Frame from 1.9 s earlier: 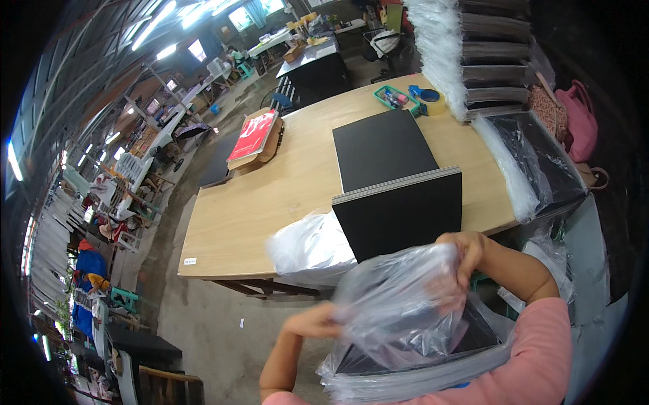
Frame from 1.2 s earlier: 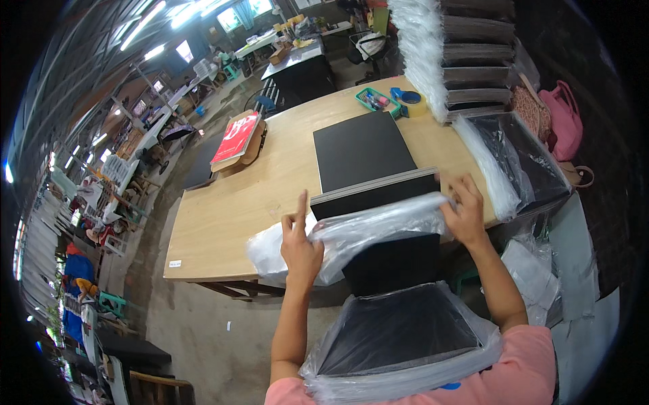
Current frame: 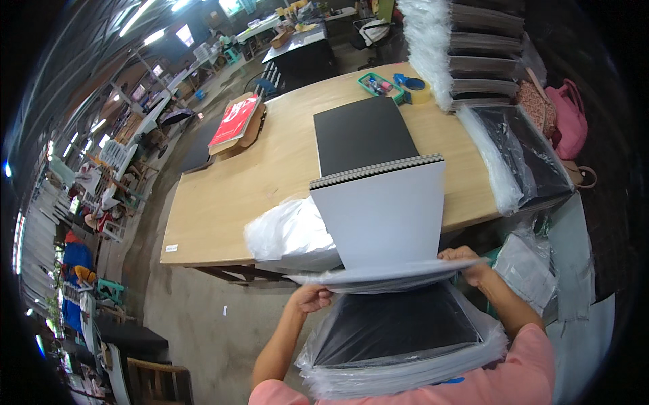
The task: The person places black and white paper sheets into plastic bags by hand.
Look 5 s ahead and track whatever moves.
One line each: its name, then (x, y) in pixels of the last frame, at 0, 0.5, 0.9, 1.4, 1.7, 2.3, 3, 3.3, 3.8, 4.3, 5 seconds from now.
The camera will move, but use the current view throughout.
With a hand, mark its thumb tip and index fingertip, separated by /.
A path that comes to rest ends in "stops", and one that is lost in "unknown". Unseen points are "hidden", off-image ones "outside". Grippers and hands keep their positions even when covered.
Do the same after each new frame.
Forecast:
clear plastic bag: (385, 276) (408, 311) (392, 312) (392, 312) (392, 312) (392, 312) (392, 312) (392, 312) hidden hidden hidden
black and white paper sheet: (385, 276) (408, 315) (382, 314) (382, 314) (382, 314) (382, 314) (382, 314) (382, 314) hidden hidden hidden
clear plastic bag: hidden (297, 231) (288, 233) (287, 235) (294, 244) (363, 308) (387, 253) (394, 301) (402, 310) (388, 309) (388, 309)
black and white paper sheet: (383, 218) (383, 218) (383, 218) (383, 218) (383, 218) (383, 218) (387, 255) (394, 301) (404, 312) (391, 311) (391, 311)
left hand: (328, 280)/(334, 280) (294, 269)/(289, 262) (241, 223)/(243, 216) (228, 210)/(246, 204) (289, 262)/(304, 271) (303, 327)/(322, 318) (315, 246)/(326, 251) (341, 281)/(344, 282) (275, 256)/(276, 247) (238, 210)/(236, 206) (246, 209)/(255, 210)
right hand: (445, 264)/(443, 266) (437, 273)/(445, 266) (322, 262)/(316, 248) (269, 195)/(268, 195) (264, 206)/(264, 206) (459, 287)/(458, 296) (453, 233)/(452, 238) (445, 277)/(448, 278) (436, 275)/(444, 264) (265, 217)/(265, 212) (263, 190)/(265, 186)

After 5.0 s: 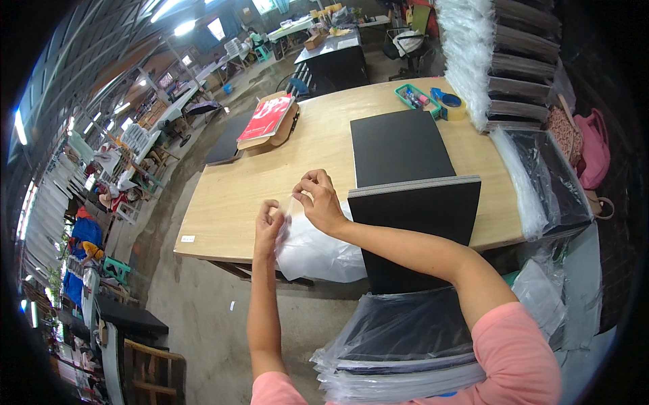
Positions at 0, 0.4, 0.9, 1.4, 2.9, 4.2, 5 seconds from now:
clear plastic bag: (316, 245) (350, 309) (426, 298) (415, 231) (416, 327) stops
clear plastic bag: hidden hidden hidden hidden (322, 245) (323, 258) (323, 255)
left hand: (277, 211)/(285, 212) (264, 298)/(285, 274) (356, 326)/(384, 320) (355, 226)/(352, 192) (287, 238)/(293, 244) (290, 249)/(265, 236) (288, 233)/(264, 214)
right hand: (297, 192)/(299, 189) (449, 320)/(438, 323) (504, 254)/(479, 273) (487, 208)/(485, 185) (459, 307)/(458, 289) (306, 241)/(296, 230) (301, 226)/(303, 222)

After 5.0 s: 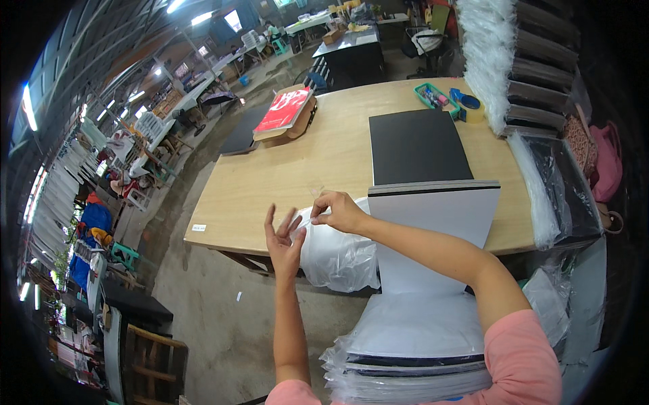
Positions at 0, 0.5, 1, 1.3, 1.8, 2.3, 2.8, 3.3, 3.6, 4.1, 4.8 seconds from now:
clear plastic bag: (337, 251) (342, 253) (423, 315) (420, 301) (445, 243) (439, 267) (432, 324) (431, 327) (431, 332) stops
black and white paper sheet: (434, 218) (434, 218) (434, 218) (434, 218) (440, 253) (437, 275) (432, 323) (432, 328) stops
clear plastic bag: hidden hidden hidden hidden hidden hidden hidden (329, 237) (334, 236) (339, 243) (349, 326)
left hand: (302, 227)/(279, 207) (321, 248)/(335, 263) (352, 327)/(358, 322) (326, 284)/(330, 277) (355, 248)/(368, 221) (366, 269)/(371, 261) (373, 299)/(380, 302) (287, 248)/(279, 249) (297, 223)/(289, 223) (308, 227)/(293, 212) (265, 296)/(292, 288)
right hand: (316, 221)/(318, 216) (314, 216)/(318, 213) (493, 274)/(476, 288) (485, 309)/(474, 300) (510, 225)/(508, 199) (509, 254)/(502, 236) (481, 302)/(479, 302) (471, 296)/(479, 292) (373, 268)/(366, 252) (312, 232)/(309, 216) (480, 348)/(467, 357)

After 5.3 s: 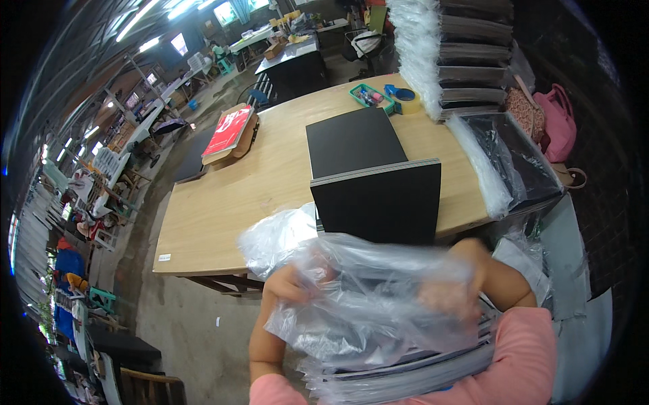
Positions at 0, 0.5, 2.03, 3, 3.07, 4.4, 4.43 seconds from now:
clear plastic bag: (370, 299) (362, 291) (393, 307) (380, 310) (380, 310) hidden hidden
black and white paper sheet: (379, 208) (379, 208) (393, 310) (380, 313) (380, 313) hidden hidden
clear plastic bag: hidden hidden (289, 252) (291, 248) (289, 249) (367, 295) (364, 292)
left hand: (298, 289)/(326, 287) (248, 258)/(269, 255) (314, 297)/(319, 300) (234, 222)/(238, 219) (233, 222)/(233, 218) (262, 280)/(269, 260) (270, 278)/(276, 257)
right hand: (470, 309)/(454, 321) (456, 266)/(412, 311) (431, 277)/(432, 278) (257, 217)/(257, 208) (256, 217)/(256, 210) (484, 293)/(455, 310) (480, 280)/(456, 292)

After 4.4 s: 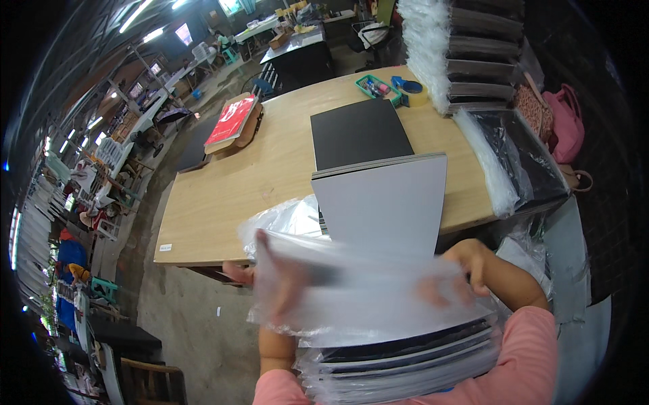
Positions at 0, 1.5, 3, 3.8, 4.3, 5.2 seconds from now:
clear plastic bag: (365, 289) (401, 305) (397, 310) stops
black and white paper sheet: (383, 213) (404, 307) (400, 312) stops
clear plastic bag: hidden (290, 234) (292, 248) (383, 289) (381, 226) (389, 255)
black and white paper sheet: hidden (377, 211) (377, 211) (377, 211) (377, 211) (392, 251)
left hand: (269, 273)/(275, 252) (287, 270)/(281, 262) (255, 225)/(254, 228) (311, 325)/(323, 315) (312, 227)/(308, 220) (319, 258)/(328, 262)
right hand: (483, 280)/(458, 291) (438, 272)/(445, 269) (261, 222)/(263, 213) (424, 236)/(430, 258) (453, 212)/(451, 209) (478, 221)/(469, 200)

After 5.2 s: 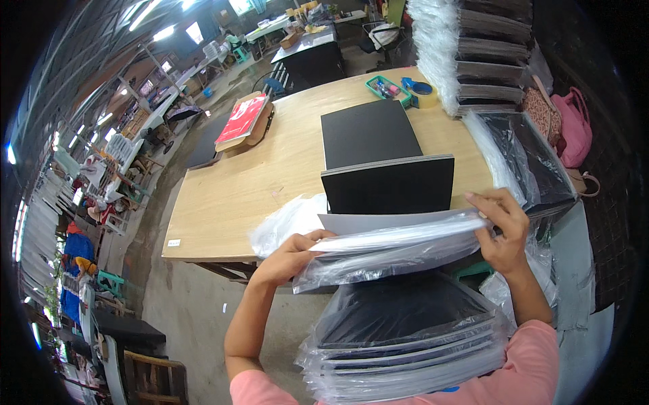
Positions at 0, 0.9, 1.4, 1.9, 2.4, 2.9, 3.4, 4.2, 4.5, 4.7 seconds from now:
clear plastic bag: (390, 251) (411, 301) (396, 306) stops
black and white paper sheet: (393, 248) (411, 303) (396, 309) stops
clear plastic bag: hidden (297, 231) (297, 233) (298, 235) (307, 247) (375, 304) (393, 263) (384, 198) (381, 227) (402, 253)
black and white paper sheet: hidden (395, 201) (395, 201) (395, 201) (395, 201) (395, 201) (395, 201) (395, 201) (394, 239) (404, 256)
left hand: (323, 256)/(332, 259) (346, 280)/(350, 285) (265, 245)/(264, 239) (256, 210)/(240, 199) (289, 251)/(301, 254) (302, 214)/(292, 206) (319, 217)/(310, 210) (321, 202)/(310, 182) (316, 232)/(320, 233) (327, 244)/(331, 251)
right hand: (483, 222)/(474, 201) (443, 274)/(443, 278) (430, 277)/(435, 257) (268, 206)/(270, 200) (276, 219)/(276, 217) (424, 264)/(417, 288) (481, 275)/(464, 293) (456, 192)/(452, 184) (465, 198)/(460, 192) (468, 234)/(465, 236)

